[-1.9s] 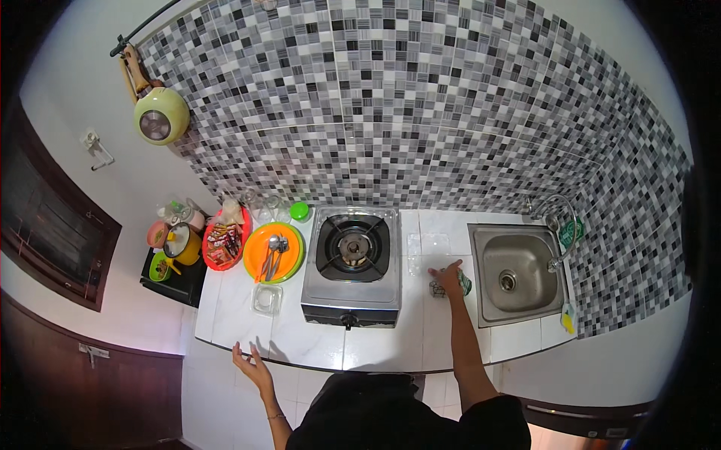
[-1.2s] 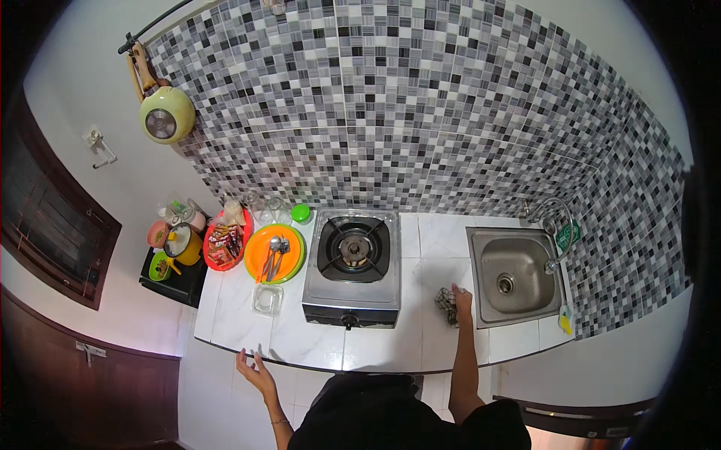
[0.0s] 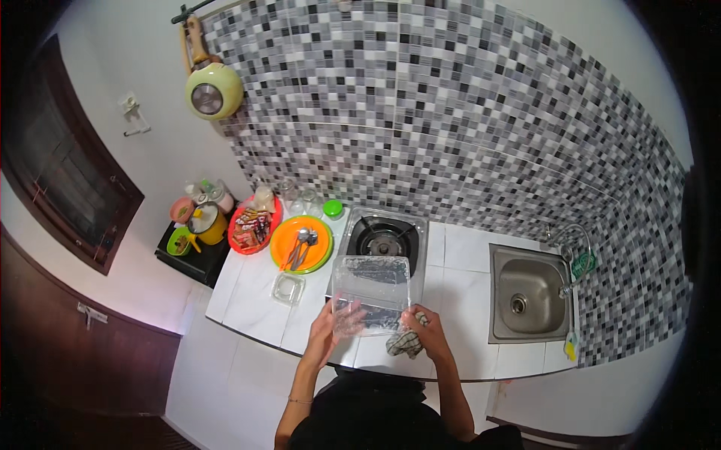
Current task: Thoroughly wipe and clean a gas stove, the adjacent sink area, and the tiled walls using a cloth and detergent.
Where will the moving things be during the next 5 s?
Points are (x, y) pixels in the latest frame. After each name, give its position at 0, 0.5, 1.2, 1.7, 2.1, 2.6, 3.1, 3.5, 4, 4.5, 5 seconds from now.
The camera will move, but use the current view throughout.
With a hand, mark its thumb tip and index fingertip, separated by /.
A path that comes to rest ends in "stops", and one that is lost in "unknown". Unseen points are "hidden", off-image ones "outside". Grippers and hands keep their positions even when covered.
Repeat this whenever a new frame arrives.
green and white checkered cloth: (407, 340) (430, 308) (359, 269) (353, 293) (335, 304) (337, 308) (371, 267) (330, 325) (321, 306) (323, 307) (346, 308)
clear square plastic lid: (371, 296) (342, 290) (341, 289) (339, 301) (358, 296) (335, 303) (347, 328) (332, 324) (308, 324) (308, 323) (301, 313)
left hand: (330, 315)/(340, 292) (330, 322)/(313, 282) (345, 348)/(303, 290) (348, 351)/(310, 295) (351, 349)/(324, 303) (340, 349)/(304, 300) (352, 364)/(325, 322) (344, 365)/(306, 320) (324, 370)/(283, 318) (321, 370)/(278, 314) (315, 366)/(268, 316)
right hand: (405, 315)/(403, 322) (464, 282)/(441, 280) (359, 289)/(361, 257) (353, 280)/(353, 247) (337, 328)/(332, 295) (334, 329)/(336, 292) (405, 238)/(393, 239) (334, 304)/(336, 288) (321, 313)/(308, 284) (329, 312)/(309, 288) (345, 298)/(344, 277)

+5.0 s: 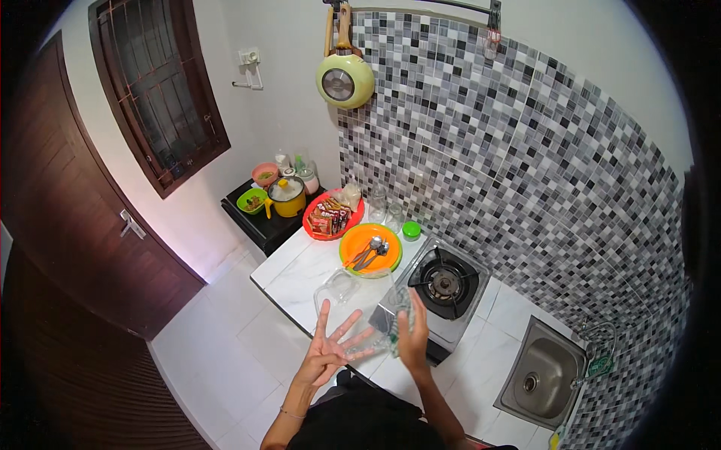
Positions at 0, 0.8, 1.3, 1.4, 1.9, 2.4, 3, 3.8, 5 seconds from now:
green and white checkered cloth: (398, 321) (372, 341) (389, 304) (386, 319) (400, 315) (378, 357) (358, 378) (468, 411) (399, 312)
clear square plastic lid: (355, 309) (360, 331) (384, 337) (389, 338) (385, 347) (375, 356) (351, 362) (372, 250) (370, 255)
left hand: (348, 362)/(325, 300) (332, 311)/(342, 286) (363, 340)/(371, 314) (378, 343)/(381, 325) (374, 361)/(378, 338) (352, 346)/(357, 328) (334, 332)/(340, 319) (357, 271)/(360, 265) (319, 313)/(326, 309)
right hand: (401, 311)/(408, 292) (370, 349)/(365, 331) (387, 295)/(388, 292) (370, 312)/(374, 313) (410, 280)/(404, 305) (377, 341)/(365, 339) (355, 345)/(348, 347) (489, 403)/(491, 403) (382, 311)/(398, 299)

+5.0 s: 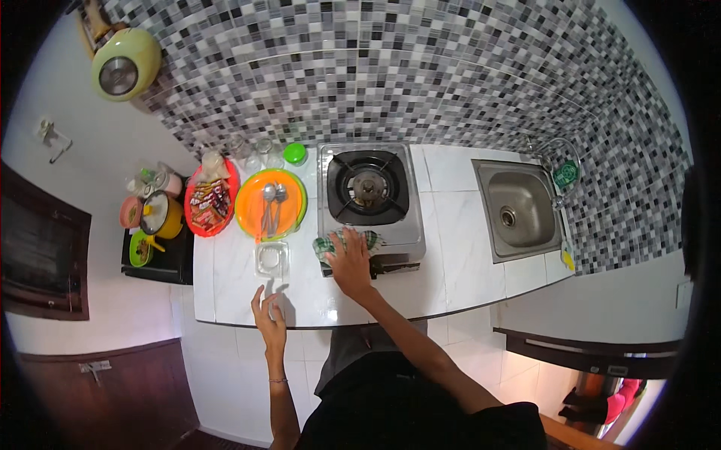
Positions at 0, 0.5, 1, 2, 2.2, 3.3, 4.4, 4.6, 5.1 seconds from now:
green and white checkered cloth: (344, 244) (378, 252) (292, 313) (480, 265) (416, 263) (420, 236) (399, 233) (402, 231) (401, 217)
left hand: (276, 303)/(278, 295) (258, 338)/(260, 332) (254, 353)/(254, 346) (291, 312)/(294, 305) (313, 309)/(315, 303) (323, 287)/(329, 276) (299, 283)/(305, 276) (332, 258)/(336, 252) (379, 220)/(378, 212)
right hand: (327, 256)/(333, 233) (372, 260)/(362, 245) (296, 333)/(291, 323) (464, 274)/(470, 265) (411, 288)/(411, 271) (426, 251)/(423, 232) (388, 256)/(388, 233) (385, 253)/(390, 231) (393, 221)/(403, 201)

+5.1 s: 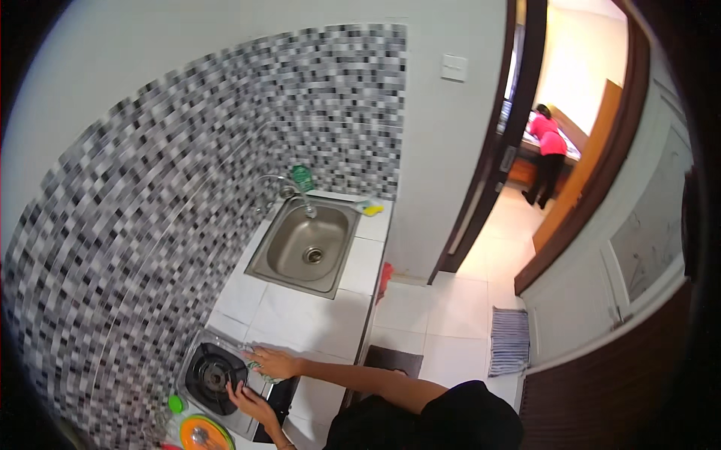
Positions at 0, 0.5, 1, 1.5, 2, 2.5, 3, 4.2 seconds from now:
green and white checkered cloth: (258, 362) (279, 377) (278, 374) (273, 375) (259, 405) (263, 435) (282, 408) (240, 348)
left hand: (244, 386)/(241, 381) (245, 386)/(243, 384) (244, 386)/(242, 383) (237, 395)/(237, 389) outside outside outside (260, 399)/(259, 395)
right hand: (257, 371)/(246, 354) (285, 398)/(268, 390) (294, 400)/(265, 392) (277, 388)/(267, 386) (268, 414)/(253, 410) (278, 441)/(264, 444) (283, 403)/(267, 406) (230, 341)/(221, 322)

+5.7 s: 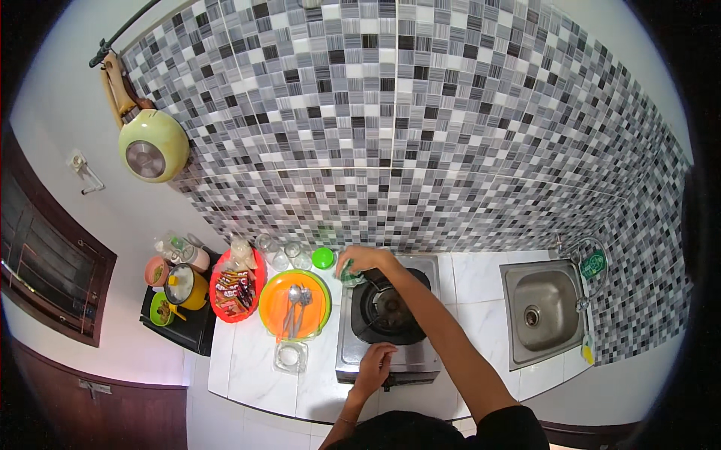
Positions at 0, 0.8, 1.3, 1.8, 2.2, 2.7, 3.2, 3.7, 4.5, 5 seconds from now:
green and white checkered cloth: (351, 273) (420, 260) (437, 289) (433, 349) (450, 350) (414, 359) (386, 361) (383, 360) (385, 352) (361, 345)
black stove burner grate: (390, 306) (390, 306) (390, 306) (390, 306) (390, 306) (390, 300) (398, 294) (477, 349) (532, 312) (527, 310)
left hand: (390, 354)/(395, 348) (390, 350)/(395, 347) (390, 346)/(393, 346) (390, 344)/(394, 342) (372, 328)/(362, 315) (372, 310)/(370, 304) (369, 304)/(369, 308) (446, 358)/(450, 360) (388, 354)/(371, 332) (368, 346)/(352, 324)
right hand: (353, 273)/(336, 277) (416, 259)/(419, 252) (433, 286)/(441, 280) (428, 351)/(440, 349) (448, 351)/(461, 338) (402, 370)/(411, 348) (378, 364)/(392, 337) (493, 376)/(487, 358) (534, 319)/(532, 313) (516, 321)/(520, 320)

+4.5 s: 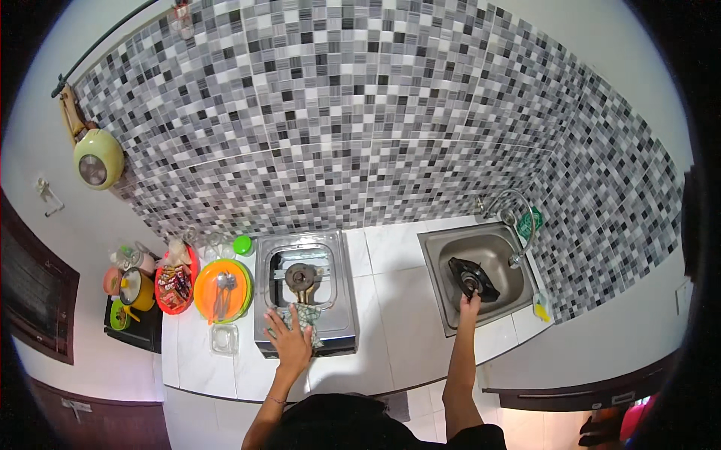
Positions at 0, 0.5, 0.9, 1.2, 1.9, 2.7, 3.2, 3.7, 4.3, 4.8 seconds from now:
green and white checkered cloth: (302, 324) (280, 320) (275, 305) (273, 284) (294, 251) (353, 266) (334, 290) (311, 318) (307, 338) (334, 345)
black stove burner grate: (473, 280) (468, 280) (470, 281) (468, 285) (469, 284) (462, 275) (456, 288) stops
left hand: (310, 328)/(290, 308) (292, 322)/(273, 303) (282, 306)/(265, 287) (276, 284)/(263, 266) (296, 248)/(293, 236) (366, 276)/(369, 259) (376, 332)/(379, 315) (309, 326)/(305, 300) (306, 349)/(299, 329) (329, 341)/(335, 325)
right hand: (476, 287)/(474, 282) (458, 292)/(464, 291) (462, 292)/(467, 292) (468, 310)/(471, 316) (467, 310)/(468, 316) (465, 278)/(473, 273) (416, 300)/(417, 289) (283, 338)/(280, 310) (288, 361)/(282, 338) (344, 345)/(341, 326)

